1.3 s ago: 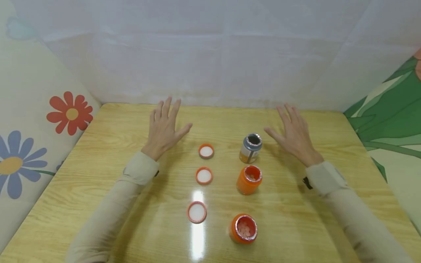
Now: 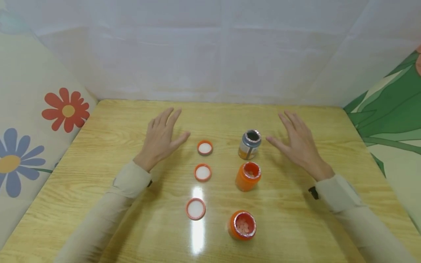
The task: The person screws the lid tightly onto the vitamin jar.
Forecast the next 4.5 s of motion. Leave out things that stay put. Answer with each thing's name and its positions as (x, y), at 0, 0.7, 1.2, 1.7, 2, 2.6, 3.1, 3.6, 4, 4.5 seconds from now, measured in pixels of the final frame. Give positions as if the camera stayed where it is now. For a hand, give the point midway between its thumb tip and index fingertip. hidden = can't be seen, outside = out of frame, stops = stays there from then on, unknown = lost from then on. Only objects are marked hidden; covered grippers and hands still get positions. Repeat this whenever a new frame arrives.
left hand: (185, 122) (186, 129) (187, 134) (188, 140) (187, 144) (188, 151) (187, 159) (188, 167) (188, 171) (191, 180)

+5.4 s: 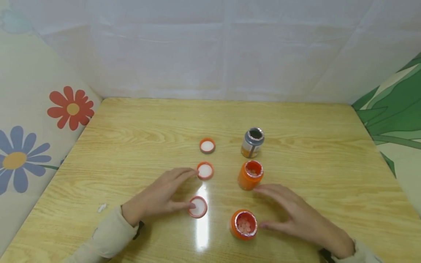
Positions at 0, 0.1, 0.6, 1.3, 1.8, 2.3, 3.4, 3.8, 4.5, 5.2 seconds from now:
orange vitamin jar: (243, 225) (243, 225) (243, 225) (243, 225) (243, 225) (244, 225) (242, 222) (242, 218) (240, 212) (239, 208)
orange jar lid with white liner: (198, 207) (198, 207) (198, 207) (198, 207) (197, 207) (197, 206) (198, 201) (197, 199) (198, 196) (197, 193)
left hand: (197, 191) (197, 194) (199, 202) (198, 209) (198, 212) (198, 210) (199, 205) (199, 204) (201, 199) (199, 197)
right hand: (260, 211) (258, 212) (255, 219) (249, 226) (245, 231) (244, 232) (242, 225) (242, 221) (239, 217) (237, 213)

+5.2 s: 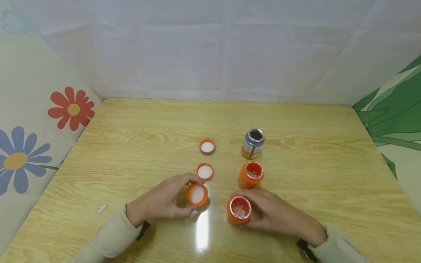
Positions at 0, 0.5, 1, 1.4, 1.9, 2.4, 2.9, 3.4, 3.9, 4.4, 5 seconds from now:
orange jar lid with white liner: (197, 194) (197, 191) (198, 191) (199, 191) (201, 191) (203, 192) (208, 194) (217, 197) (225, 202) (231, 203) (233, 204)
left hand: (199, 198) (200, 196) (204, 194) (203, 195) (206, 194) (209, 195) (213, 199) (222, 203) (232, 208) (238, 210) (240, 209)
right hand: (238, 214) (237, 213) (236, 214) (235, 212) (234, 211) stops

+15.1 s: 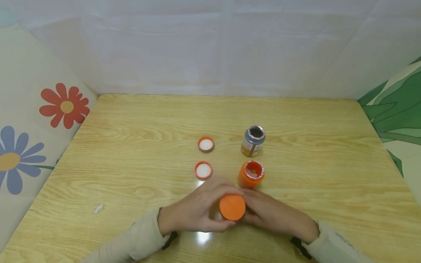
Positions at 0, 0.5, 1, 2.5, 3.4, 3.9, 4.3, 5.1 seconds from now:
orange vitamin jar: hidden hidden hidden (182, 168) (163, 155) (156, 151) stops
orange jar lid with white liner: (232, 207) (232, 208) (226, 205) (172, 158) (153, 145) (146, 141) (143, 140) (141, 139)
left hand: (242, 212) (240, 212) (235, 209) (179, 160) (158, 143) (149, 139) (145, 137) (142, 138)
right hand: (230, 210) (231, 211) (232, 209) (255, 205) (265, 194) (265, 188) (265, 186) (263, 184)

